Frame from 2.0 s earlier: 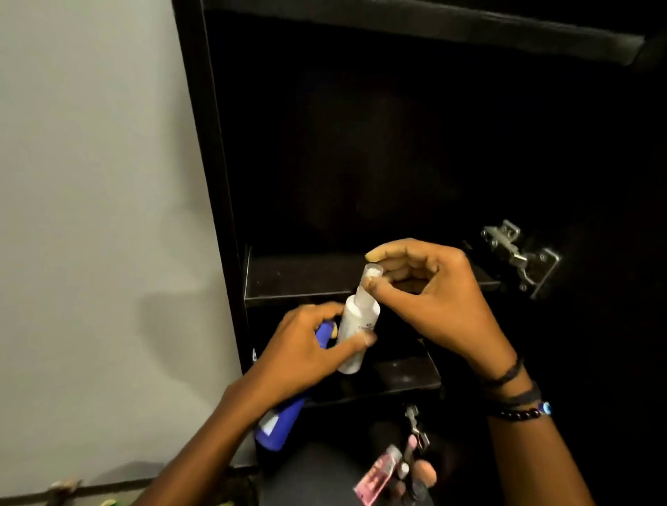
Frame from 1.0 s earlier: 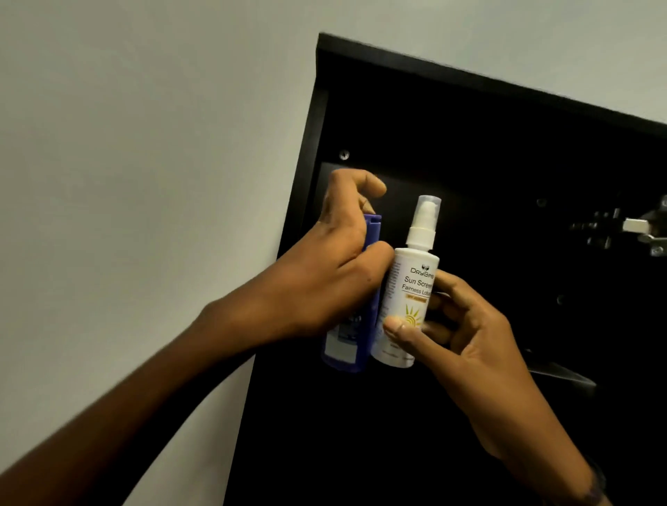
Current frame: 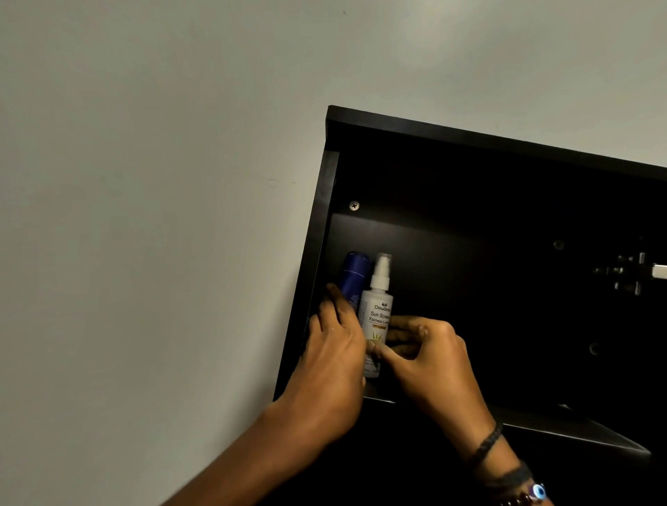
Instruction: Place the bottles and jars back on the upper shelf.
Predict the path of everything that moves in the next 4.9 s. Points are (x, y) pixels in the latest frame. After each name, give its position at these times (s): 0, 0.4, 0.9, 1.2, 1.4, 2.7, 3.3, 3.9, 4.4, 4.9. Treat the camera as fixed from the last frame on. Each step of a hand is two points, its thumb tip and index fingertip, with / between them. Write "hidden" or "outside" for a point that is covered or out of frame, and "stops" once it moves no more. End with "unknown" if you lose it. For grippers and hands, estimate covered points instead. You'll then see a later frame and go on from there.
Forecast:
blue bottle: (349, 297) (350, 288) (344, 283) (329, 339) stops
left hand: (368, 358)/(340, 274) (359, 353)/(355, 275) (355, 367)/(356, 288) (361, 493)/(374, 421) outside outside outside outside outside outside
right hand: (363, 345)/(372, 321) (361, 340)/(370, 319) (382, 344)/(389, 322) (391, 461)/(409, 393) outside unknown

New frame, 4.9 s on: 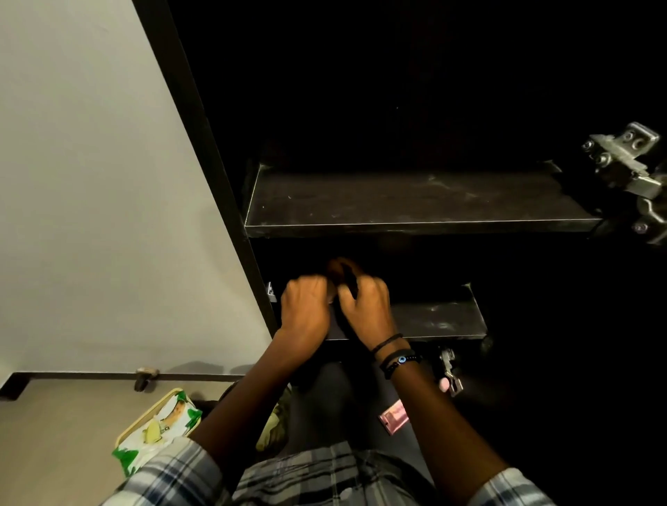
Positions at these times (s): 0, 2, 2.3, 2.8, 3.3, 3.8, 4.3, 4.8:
peach oval container: (342, 271) (331, 281) stops
dark nail polish with white cap: hidden hidden hidden (378, 311) (320, 158) (304, 125) (293, 145) (293, 145)
dark bottle with cream label: hidden hidden (448, 412) (424, 311) (365, 150) (339, 135) (335, 140) (331, 146)
left hand: (323, 286)/(320, 288) (431, 422)/(431, 416) (420, 407)/(422, 396) (379, 308)/(383, 284) (316, 132)/(322, 94) (298, 122)/(299, 86) (342, 150)/(343, 93) (451, 370)/(456, 350)
right hand: (342, 283)/(340, 266) (443, 433)/(445, 424) (450, 418)/(455, 410) (433, 317)/(459, 290) (371, 133)/(388, 96) (319, 123)/(343, 78) (373, 149)/(389, 117) (485, 400)/(489, 379)

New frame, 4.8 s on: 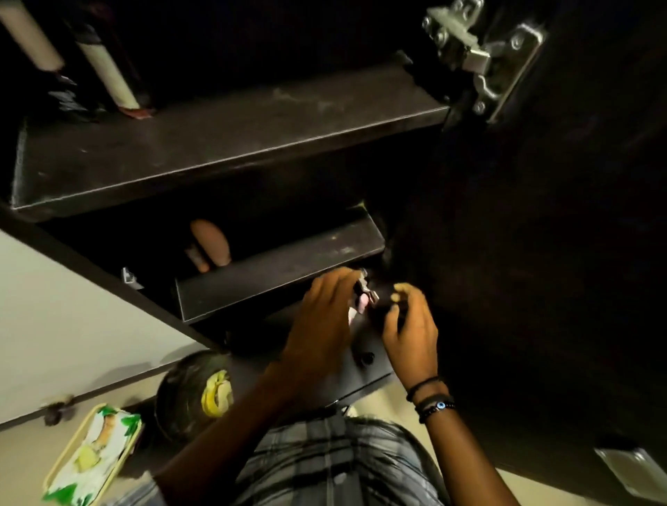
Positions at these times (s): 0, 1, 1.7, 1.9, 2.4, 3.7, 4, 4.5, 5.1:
pink bottle with pink cap: (363, 303) (368, 302) (270, 268) (207, 202) (186, 52) (187, 86) stops
small blue bottle with black cap: (366, 359) (371, 350) (312, 252) (277, 183) (228, 71) (231, 87) stops
pink tube with white cap: (342, 331) (342, 331) (342, 331) (342, 331) (342, 331) (342, 331) (339, 332) (319, 342) (294, 252)
left hand: (358, 295)/(360, 275) (368, 297)/(363, 302) (271, 274)/(262, 250) (197, 218)/(183, 166) (178, 53)/outside (311, 344)/(299, 305) (290, 378)/(287, 343) (273, 371)/(263, 353) (269, 374)/(259, 361)
right hand: (396, 308)/(395, 289) (380, 353)/(373, 345) (322, 250)/(326, 232) (297, 166)/(300, 133) (219, 8)/outside (336, 339)/(349, 352) (336, 342)/(333, 343) (322, 340)/(321, 335) (288, 247)/(294, 250)

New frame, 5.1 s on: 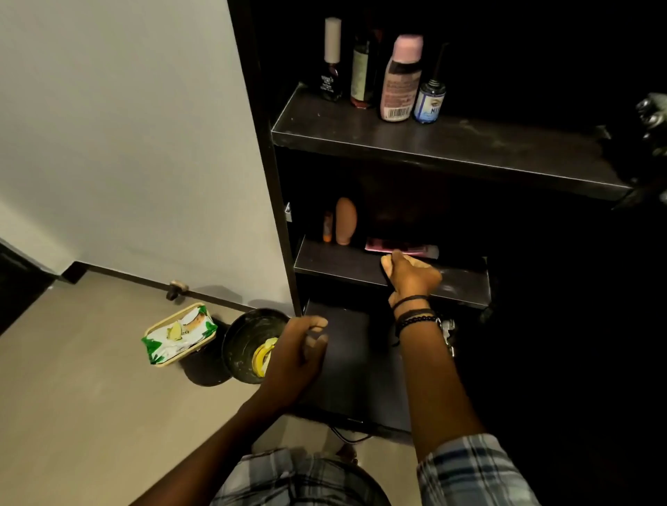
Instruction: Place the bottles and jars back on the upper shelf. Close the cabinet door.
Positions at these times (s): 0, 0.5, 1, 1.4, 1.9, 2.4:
pink tube with white cap: (401, 248) (370, 265) (370, 265) (370, 265) (370, 265) hidden
black cabinet door with mirror: (589, 365) (589, 365) outside outside (599, 349) (488, 159)
left hand: (326, 337)/(323, 324) (296, 362)/(300, 344) (326, 483)/(341, 461) outside outside/(291, 483) (260, 345)/(253, 319)
right hand: (394, 252)/(398, 257) (374, 359)/(390, 361) outside outside (302, 477)/(298, 489) (267, 358)/(282, 356)

